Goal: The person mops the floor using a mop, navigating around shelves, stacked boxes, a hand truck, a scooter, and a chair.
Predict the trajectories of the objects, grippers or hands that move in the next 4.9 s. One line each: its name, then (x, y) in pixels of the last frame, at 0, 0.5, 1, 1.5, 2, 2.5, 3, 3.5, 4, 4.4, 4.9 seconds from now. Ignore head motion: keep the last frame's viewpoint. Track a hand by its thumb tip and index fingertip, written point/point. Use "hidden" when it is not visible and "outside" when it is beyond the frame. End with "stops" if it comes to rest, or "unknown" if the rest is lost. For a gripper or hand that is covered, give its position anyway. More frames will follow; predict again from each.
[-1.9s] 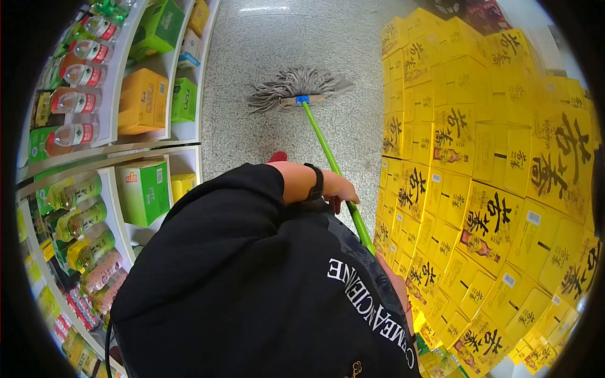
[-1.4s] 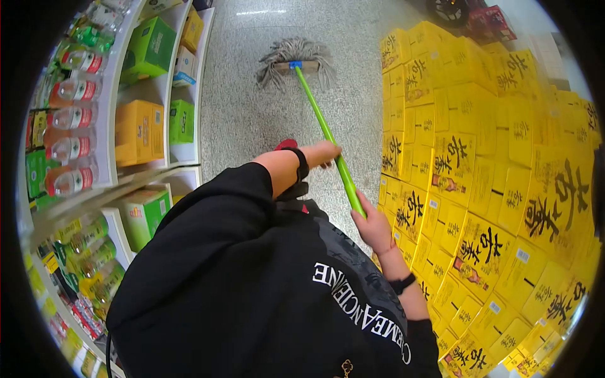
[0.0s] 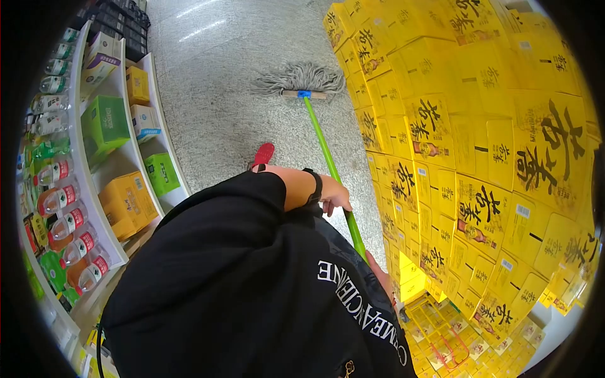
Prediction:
string mop with green handle: (320, 132) (308, 31) (298, 3) (288, 60) (267, 7) outside outside outside outside outside outside
left hand: (349, 208)/(338, 209) (333, 77)/(325, 87) (322, 41)/(316, 49) (329, 104)/(319, 116) (305, 41)/(297, 50) outside (280, 7)/(278, 16) (295, 11)/(287, 17) outside outside outside
right hand: (362, 273)/(368, 253) (336, 105)/(342, 91) (324, 59)/(330, 49) (376, 170)/(374, 143) (319, 59)/(324, 50) outside (279, 10)/(287, 8) (286, 6)/(299, 5) outside outside outside

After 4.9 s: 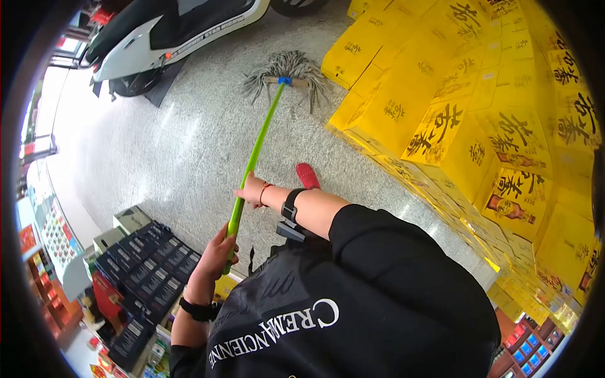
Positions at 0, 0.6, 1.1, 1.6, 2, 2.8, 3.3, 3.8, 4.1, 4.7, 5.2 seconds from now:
string mop with green handle: (268, 120) (268, 63) (194, 143) (187, 100) (196, 44) (127, 116) (143, 69) (143, 55) (114, 84) (109, 105) (109, 121)
left hand: (234, 237)/(233, 226) (235, 142)/(237, 141) (161, 255)/(163, 242) (144, 190)/(150, 182) (150, 101)/(157, 102) (79, 184)/(85, 174) (93, 114)/(102, 107) (97, 91)/(105, 86) (73, 111)/(80, 104) (69, 112)/(77, 105) (80, 113)/(88, 110)
right hand: (237, 194)/(249, 184) (241, 110)/(248, 115) (176, 213)/(186, 215) (167, 155)/(177, 163) (177, 81)/(182, 87) (100, 154)/(109, 161) (127, 92)/(128, 102) (133, 73)/(132, 81) (97, 96)/(99, 104) (97, 101)/(99, 109) (115, 110)/(113, 116)

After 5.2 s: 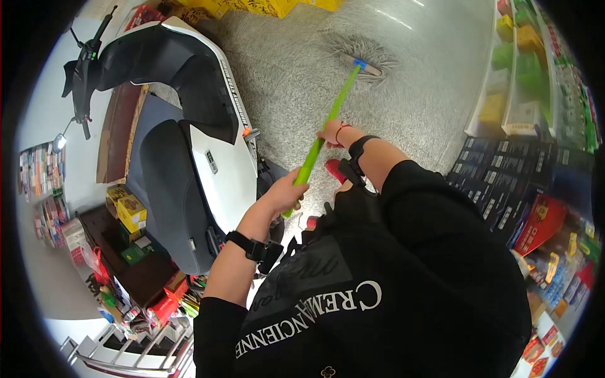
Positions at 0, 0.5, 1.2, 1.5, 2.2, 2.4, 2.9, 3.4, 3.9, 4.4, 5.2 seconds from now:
string mop with green handle: (341, 97) (328, 240) (423, 239) (421, 261) (349, 333) (340, 346) (347, 357) (344, 349) (350, 307) (392, 269) (379, 283)
left hand: (308, 188)/(307, 172) (258, 324)/(260, 308) (387, 299)/(386, 288) (380, 317)/(379, 305) (305, 366)/(305, 355) (306, 367)/(306, 356) (312, 372)/(313, 364) (316, 366)/(317, 355) (320, 322)/(322, 308) (369, 285)/(366, 272) (355, 306)/(355, 295)
right hand: (318, 133)/(326, 142) (289, 284)/(295, 281) (391, 248)/(391, 247) (387, 273)/(388, 270) (326, 346)/(328, 331) (340, 348)/(343, 332) (363, 347)/(364, 334) (352, 330)/(351, 322) (361, 286)/(361, 279) (396, 258)/(394, 254) (381, 277)/(379, 270)

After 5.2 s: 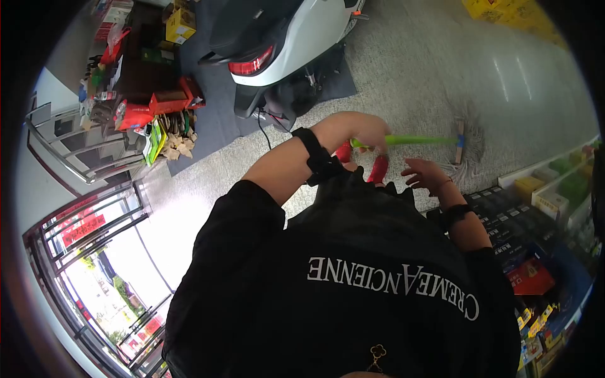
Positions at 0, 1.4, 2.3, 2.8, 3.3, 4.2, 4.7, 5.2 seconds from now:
string mop with green handle: (427, 141) (468, 15) (455, 93) (372, 154) (370, 230) (256, 286) (269, 324) (324, 363)
left hand: (382, 151)/(384, 147) outside/(436, 4) (390, 93)/(396, 90) (273, 168)/(285, 159) (312, 235)/(316, 228) (192, 283)/(199, 273) (220, 310)/(229, 303) (302, 355)/(303, 351)
right hand: (411, 163)/(406, 163) (479, 69)/(472, 74) (452, 112)/(445, 116) (352, 170)/(350, 167) (332, 240)/(333, 232) (251, 275)/(257, 267) (264, 305)/(269, 298) (322, 343)/(321, 336)

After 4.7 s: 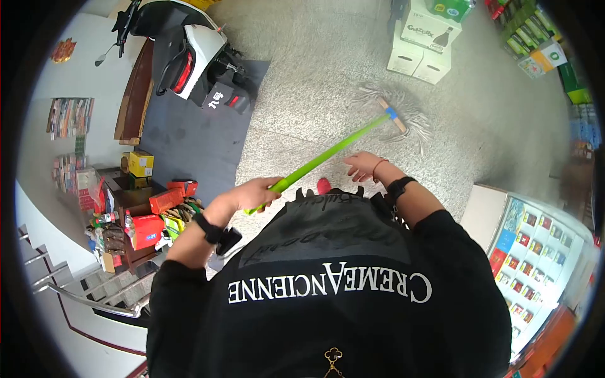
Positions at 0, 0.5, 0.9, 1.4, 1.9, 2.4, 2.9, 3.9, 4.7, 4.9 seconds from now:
string mop with green handle: (356, 135) (492, 125) (499, 115) (526, 86) (566, 112) (582, 114) hidden hidden hidden hidden
left hand: (279, 198)/(285, 182) (469, 152)/(463, 152) (475, 141)/(468, 140) (507, 92)/(500, 93) (560, 115)/(558, 116) (581, 126)/(581, 127) unknown
right hand: (344, 161)/(347, 164) (463, 135)/(454, 142) (464, 126)/(458, 136) (497, 96)/(489, 103) (564, 116)/(558, 115) (588, 125)/(582, 127) unknown

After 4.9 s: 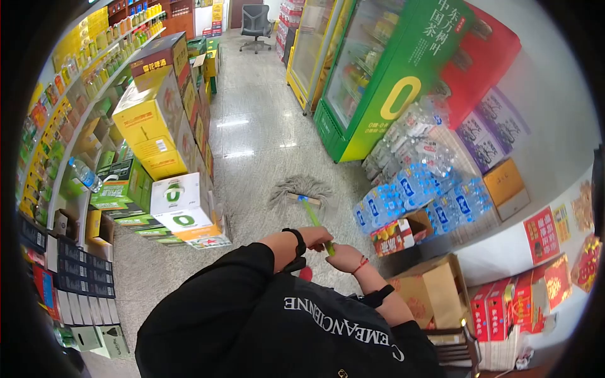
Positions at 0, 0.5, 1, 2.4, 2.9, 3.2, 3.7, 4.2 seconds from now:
string mop with green handle: (309, 211) (324, 150) (306, 103) (293, 55) (283, 44) (283, 35) (280, 30) (270, 25)
left hand: (334, 238)/(327, 248) (330, 187)/(330, 190) (322, 127)/(320, 127) (299, 73)/(300, 74) (291, 57)/(292, 58) (289, 43)/(289, 46) (287, 38)/(285, 40) (279, 29)/(277, 31)
right hand: (328, 258)/(328, 251) (340, 190)/(338, 186) (325, 123)/(326, 125) (304, 53)/(304, 56) (293, 43)/(293, 45) (289, 36)/(290, 39) (287, 32)/(287, 34) (278, 26)/(279, 28)

